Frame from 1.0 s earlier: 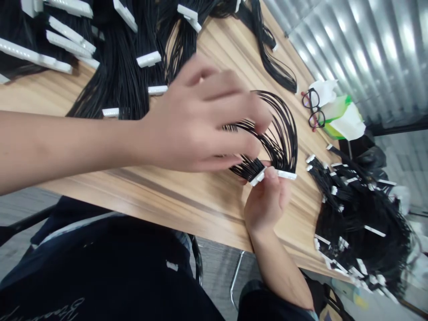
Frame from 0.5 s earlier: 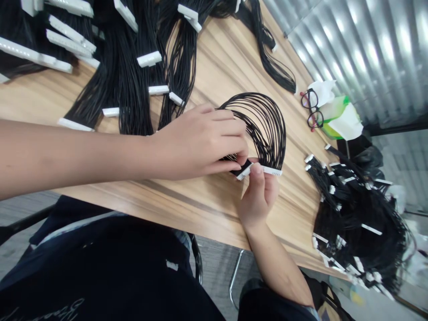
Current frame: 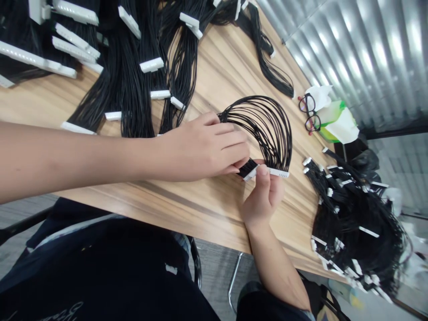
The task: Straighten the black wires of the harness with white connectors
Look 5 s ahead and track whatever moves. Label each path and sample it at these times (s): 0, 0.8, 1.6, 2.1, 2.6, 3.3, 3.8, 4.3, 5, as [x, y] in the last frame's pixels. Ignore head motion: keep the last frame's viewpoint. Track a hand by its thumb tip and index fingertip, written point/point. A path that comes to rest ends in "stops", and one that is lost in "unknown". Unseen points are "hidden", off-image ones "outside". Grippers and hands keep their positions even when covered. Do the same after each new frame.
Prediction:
black wire harness with white connectors: [263, 134] [263, 134] [268, 133] [269, 133] [242, 135] [219, 163] [203, 185] [215, 172] [263, 135]
left hand: [240, 163]/[233, 160] [246, 159]/[232, 160] [230, 165]/[225, 162] [235, 141]/[210, 148] [209, 111]/[209, 108] [241, 149]/[244, 150] [254, 160]/[241, 163] [254, 150]/[229, 151] [248, 154]/[247, 161]
right hand: [263, 164]/[245, 167] [259, 167]/[239, 173] [282, 159]/[265, 162] [275, 163]/[247, 165] [259, 167]/[234, 165] [260, 180]/[227, 184] [257, 191]/[222, 203] [265, 181]/[231, 188] [273, 163]/[241, 162]

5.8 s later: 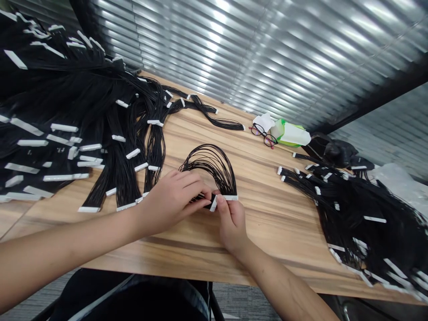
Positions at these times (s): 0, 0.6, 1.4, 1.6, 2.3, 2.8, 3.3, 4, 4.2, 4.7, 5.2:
black wire harness with white connectors: [213, 171] [215, 169] [220, 169] [208, 176] [201, 180] [194, 194] [195, 191] [228, 171] [227, 169] [224, 169] [220, 168]
left hand: [210, 197]/[205, 199] [212, 192]/[208, 193] [192, 159]/[194, 156] [201, 161]/[180, 156] [208, 165]/[213, 165] [213, 185]/[217, 189] [213, 182]/[218, 183] [209, 181]/[214, 186] [211, 185]/[219, 189] [215, 188]/[218, 191] [216, 188]/[211, 187]
right hand: [218, 194]/[208, 207] [221, 190]/[209, 195] [239, 186]/[224, 187] [229, 193]/[214, 196] [220, 195]/[205, 206] [218, 203]/[201, 213] [224, 200]/[209, 209] [241, 188]/[227, 191] [236, 188]/[223, 192] [233, 191]/[219, 191] [225, 192]/[217, 203]

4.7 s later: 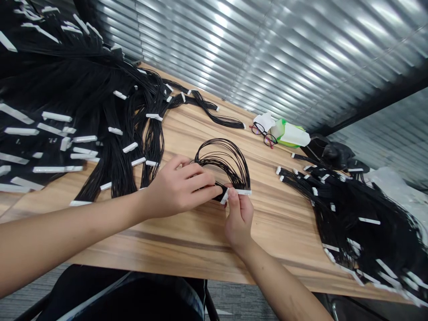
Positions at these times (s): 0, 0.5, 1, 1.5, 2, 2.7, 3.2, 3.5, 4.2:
left hand: [214, 185]/[217, 188] [216, 185]/[210, 184] [205, 180]/[203, 182] [203, 176]/[215, 170] [208, 191]/[224, 191] [213, 189]/[216, 190] [215, 184]/[215, 188] [220, 187]/[217, 184] [213, 182]/[204, 182]
right hand: [232, 189]/[218, 189] [224, 189]/[215, 201] [239, 181]/[225, 185] [245, 186]/[232, 190] [242, 188]/[228, 190] [228, 188]/[212, 188] [228, 183]/[217, 196] [232, 183]/[218, 196] [236, 179]/[224, 191]

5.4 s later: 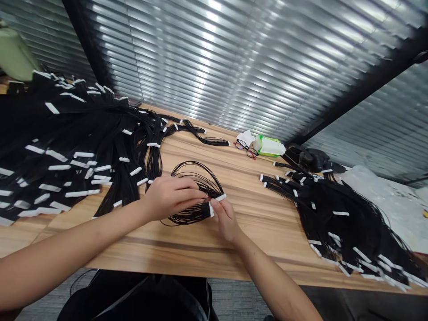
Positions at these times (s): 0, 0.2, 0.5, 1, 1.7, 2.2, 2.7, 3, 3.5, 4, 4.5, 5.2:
black wire harness with white connectors: [197, 189] [201, 182] [203, 181] [207, 181] [207, 179] [200, 183] [204, 184] [205, 185] [204, 185] [191, 187] [173, 227] [174, 230]
left hand: [201, 197]/[203, 193] [201, 199]/[202, 198] [201, 200]/[207, 200] [201, 197]/[207, 197] [205, 193]/[201, 194] [196, 241]/[167, 230] [200, 198]/[204, 198] [202, 196]/[203, 195] [204, 196]/[198, 193] [192, 209]/[176, 205] [176, 169]/[174, 157] [191, 198]/[192, 204]
right hand: [213, 198]/[203, 209] [219, 195]/[207, 204] [219, 195]/[208, 203] [219, 196]/[207, 201] [211, 195]/[210, 210] [214, 193]/[208, 203] [216, 197]/[207, 202] [214, 198]/[206, 208] [209, 196]/[209, 212] [208, 198]/[201, 206] [204, 223]/[195, 243] [201, 219]/[193, 239]

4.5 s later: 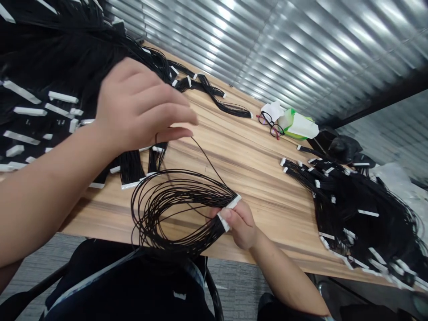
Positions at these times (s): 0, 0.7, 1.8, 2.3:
black wire harness with white connectors: [182, 210] [182, 211] [225, 166] [215, 168]
left hand: [191, 132]/[190, 113] [206, 176]/[205, 182] [223, 185]/[224, 178] [219, 184]/[216, 183]
right hand: [221, 208]/[205, 226] [218, 204]/[203, 221] [237, 187]/[220, 189] [227, 186]/[217, 199]

